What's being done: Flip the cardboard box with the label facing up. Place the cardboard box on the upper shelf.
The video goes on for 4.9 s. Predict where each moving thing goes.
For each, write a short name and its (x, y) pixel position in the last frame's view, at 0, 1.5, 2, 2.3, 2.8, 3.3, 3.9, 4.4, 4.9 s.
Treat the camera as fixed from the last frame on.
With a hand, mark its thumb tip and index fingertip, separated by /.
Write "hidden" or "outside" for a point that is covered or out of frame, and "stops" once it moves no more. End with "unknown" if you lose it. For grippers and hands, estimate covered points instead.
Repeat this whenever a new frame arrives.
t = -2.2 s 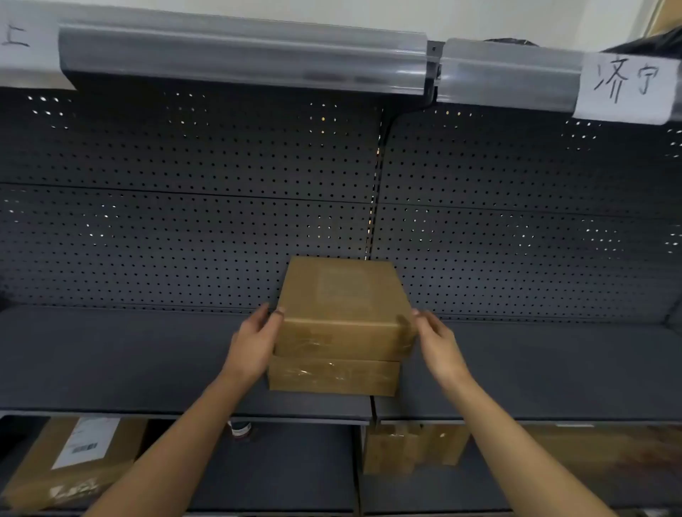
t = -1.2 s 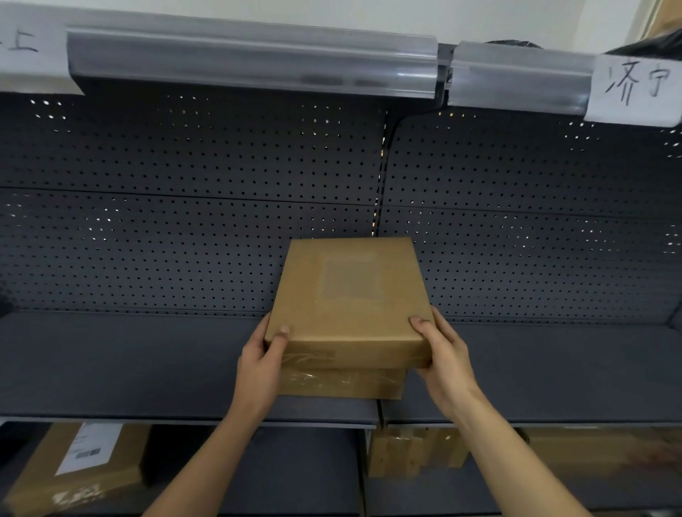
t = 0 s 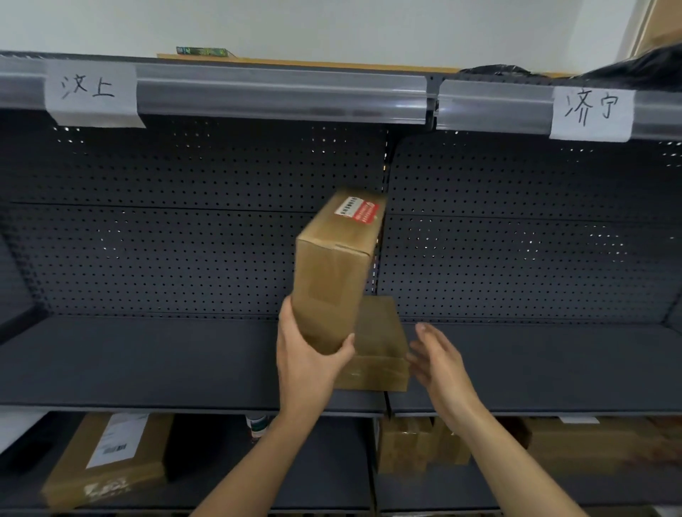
cardboard box labeled 济宁: (338, 269) (366, 307) (386, 298) (425, 284) (583, 169) (573, 5) (526, 46) (515, 75) (520, 74)
left hand: (356, 335)/(293, 289) (294, 352)/(281, 317) (305, 343)/(285, 303) (317, 350)/(298, 292) (427, 244)/(399, 170) outside outside (480, 29)/(479, 40) outside/(445, 13)
right hand: (413, 323)/(413, 318) (445, 332)/(446, 308) (477, 341)/(481, 311) (546, 358)/(547, 318) outside outside outside/(639, 5) (626, 28)/(611, 43) outside/(627, 21)

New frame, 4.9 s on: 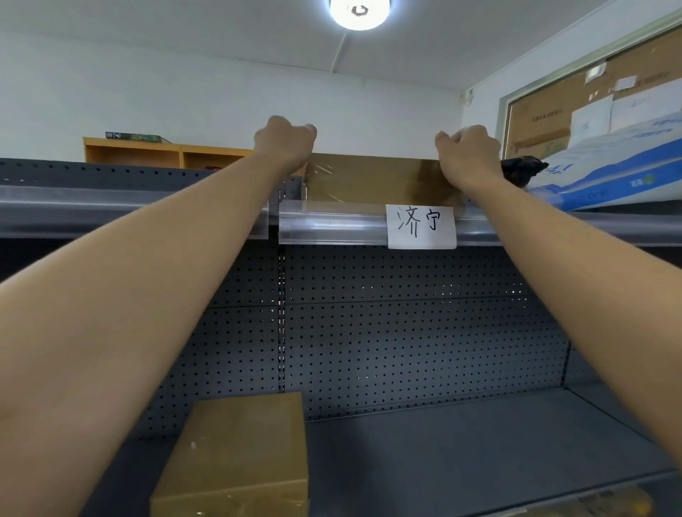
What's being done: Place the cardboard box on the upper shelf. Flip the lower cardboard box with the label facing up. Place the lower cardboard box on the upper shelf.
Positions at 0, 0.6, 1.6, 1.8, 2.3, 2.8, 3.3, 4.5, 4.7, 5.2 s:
cardboard box labeled 汶上: (237, 458) (237, 458) (234, 463) (233, 463) (233, 445) (214, 448) (190, 440) (219, 434) (217, 437) (132, 464)
left hand: (304, 127)/(295, 140) (196, 324)/(208, 292) (183, 496)/(177, 465) (185, 496)/(175, 465) (183, 496)/(167, 456) outside/(199, 466) (186, 498)/(143, 469) (128, 501)/(130, 461) (126, 515)/(125, 469) outside
right hand: (441, 130)/(443, 152) (342, 323)/(341, 300) (280, 465)/(299, 465) (282, 465)/(295, 463) (286, 434)/(309, 421) (270, 430)/(289, 417) (274, 494)/(289, 476) (282, 460)/(291, 429) (284, 458)/(299, 425) outside/(258, 442)

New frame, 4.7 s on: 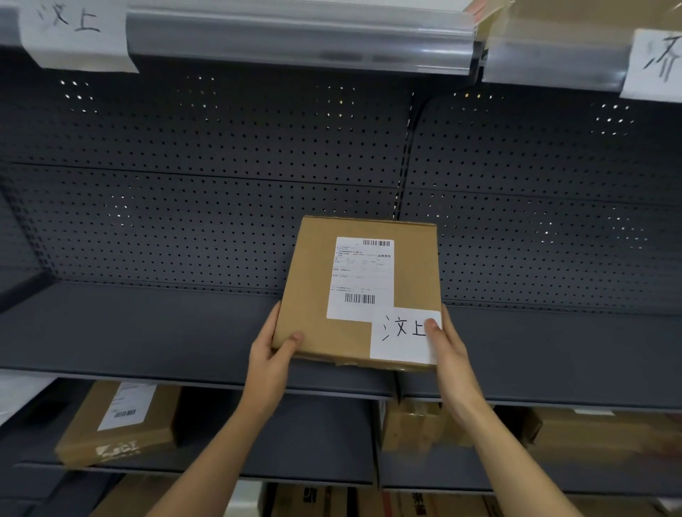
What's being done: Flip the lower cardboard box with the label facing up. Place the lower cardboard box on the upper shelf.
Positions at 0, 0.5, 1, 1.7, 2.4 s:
cardboard box labeled 汶上: (362, 292) (322, 292) (211, 219) outside outside
left hand: (296, 334)/(289, 303) (237, 368)/(212, 321) (43, 376)/(6, 292) outside outside
right hand: (426, 318)/(434, 296) (396, 346)/(420, 297) (336, 316)/(386, 232) outside outside

